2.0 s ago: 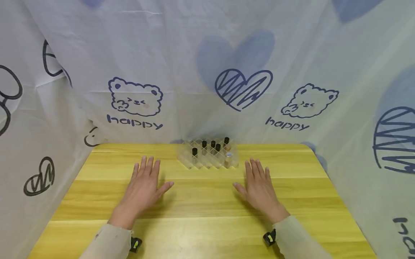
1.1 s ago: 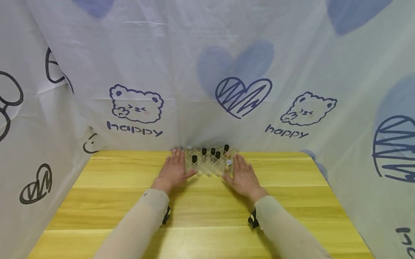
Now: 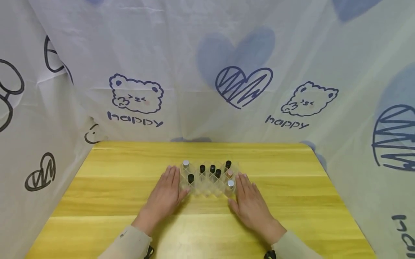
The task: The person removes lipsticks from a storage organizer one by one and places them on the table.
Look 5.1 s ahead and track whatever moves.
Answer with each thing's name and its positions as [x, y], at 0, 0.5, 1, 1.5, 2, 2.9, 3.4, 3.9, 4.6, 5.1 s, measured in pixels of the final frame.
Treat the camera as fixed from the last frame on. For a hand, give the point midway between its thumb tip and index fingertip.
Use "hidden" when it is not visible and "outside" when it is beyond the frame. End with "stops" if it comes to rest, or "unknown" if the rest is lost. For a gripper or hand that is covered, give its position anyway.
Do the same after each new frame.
clear plastic lipstick organizer: [207, 181] [207, 191] stops
black lipstick: [191, 181] [190, 193] stops
silver lipstick: [187, 167] [184, 177] stops
black lipstick with pink band: [202, 171] [201, 182] stops
left hand: [183, 176] [181, 188] unknown
right hand: [230, 185] [232, 196] [232, 187] [234, 179] [233, 179] [235, 182] [235, 186] stops

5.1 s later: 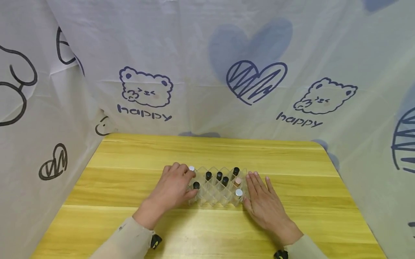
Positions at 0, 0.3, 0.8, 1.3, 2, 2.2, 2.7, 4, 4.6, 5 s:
black lipstick: [196, 188] [196, 188] [197, 186] [198, 185] [197, 182] [197, 181] [192, 175] [171, 166] stops
left hand: [195, 182] [194, 184] [195, 184] [195, 181] [195, 178] [194, 178] [189, 169] [170, 161] stops

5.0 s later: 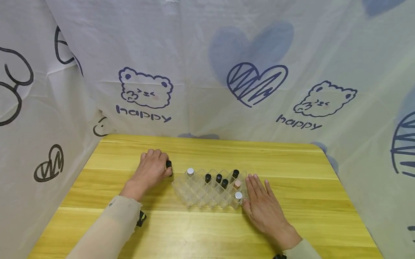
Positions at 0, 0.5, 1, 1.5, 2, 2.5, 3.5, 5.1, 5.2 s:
left hand: [169, 163] [169, 163] [170, 159] [179, 159] [191, 165] [190, 168] [188, 170] [186, 166] [186, 167]

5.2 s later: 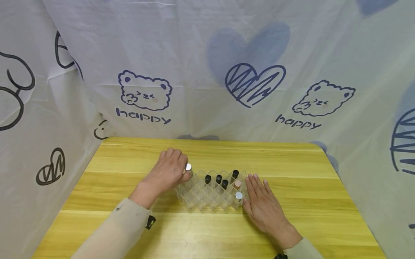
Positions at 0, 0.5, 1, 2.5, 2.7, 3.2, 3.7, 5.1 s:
silver lipstick: [189, 170] [179, 167] [161, 168] stops
left hand: [186, 168] [177, 164] [161, 166] [158, 167] [159, 167] stops

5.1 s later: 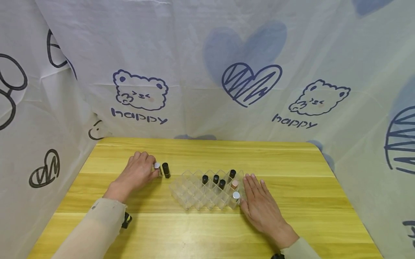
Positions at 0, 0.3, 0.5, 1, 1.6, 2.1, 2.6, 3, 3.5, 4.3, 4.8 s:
black lipstick with pink band: [205, 181] [205, 181] [205, 181] [205, 181] [205, 181] [205, 179] [207, 177] [207, 178] [207, 177] [205, 174] [199, 169]
left hand: [157, 166] [157, 163] [157, 159] [184, 162] [204, 174] [203, 176] [202, 174] [202, 176] [203, 175] [202, 174] [196, 169]

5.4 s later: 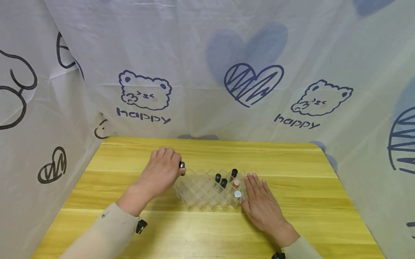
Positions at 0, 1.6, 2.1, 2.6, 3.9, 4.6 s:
black lipstick with pink band: [182, 168] [150, 172] [151, 171] [151, 169] [152, 169] hidden
left hand: [180, 167] [150, 169] [151, 168] [151, 165] [152, 161] [173, 158]

